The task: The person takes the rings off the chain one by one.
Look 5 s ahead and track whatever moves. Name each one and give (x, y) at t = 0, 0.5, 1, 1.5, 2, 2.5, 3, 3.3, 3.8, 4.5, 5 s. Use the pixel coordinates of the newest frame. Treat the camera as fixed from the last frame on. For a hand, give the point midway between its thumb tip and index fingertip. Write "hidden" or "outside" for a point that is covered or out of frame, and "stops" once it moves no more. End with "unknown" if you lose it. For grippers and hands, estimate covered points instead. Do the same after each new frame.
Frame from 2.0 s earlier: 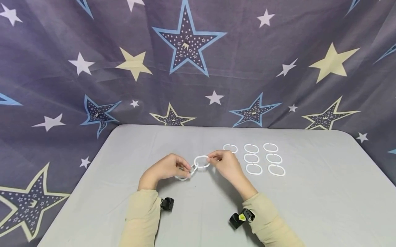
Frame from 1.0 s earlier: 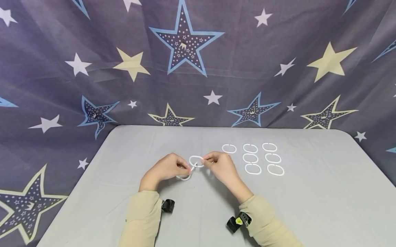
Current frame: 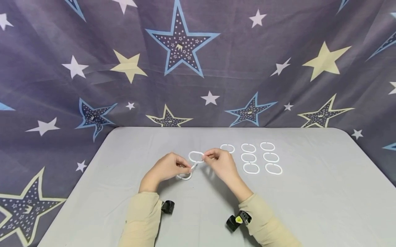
white plastic oval ring: (196, 157) (211, 153) (223, 155) (227, 158) stops
right hand: (200, 156) (214, 150) (226, 152) (230, 155) (230, 154) (218, 152) (203, 156) (194, 160) (190, 163) stops

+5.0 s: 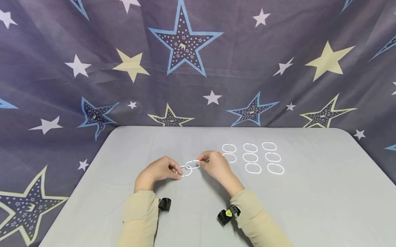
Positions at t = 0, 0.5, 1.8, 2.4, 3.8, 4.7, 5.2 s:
white plastic oval ring: (193, 164) (193, 164) (190, 167) (190, 168) (191, 172) (194, 166) (211, 163)
white plastic oval ring: (184, 171) (184, 170) (188, 163) (188, 164) (191, 166) (191, 162) (187, 163)
left hand: (177, 176) (178, 175) (181, 164) (181, 164) (184, 167) (183, 160) (182, 158)
right hand: (193, 161) (193, 161) (189, 161) (189, 163) (192, 165) (194, 161) (213, 158)

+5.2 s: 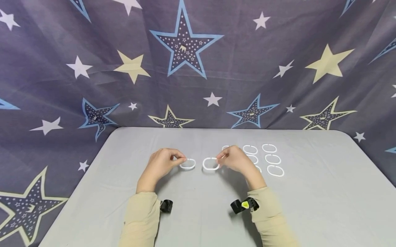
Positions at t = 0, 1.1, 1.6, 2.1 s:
white plastic oval ring: (211, 164) (229, 170) stops
white plastic oval ring: (187, 164) (189, 163) (195, 161) (211, 155)
left hand: (182, 160) (183, 158) (190, 157) (205, 150)
right hand: (213, 160) (231, 168) (232, 164) (242, 165)

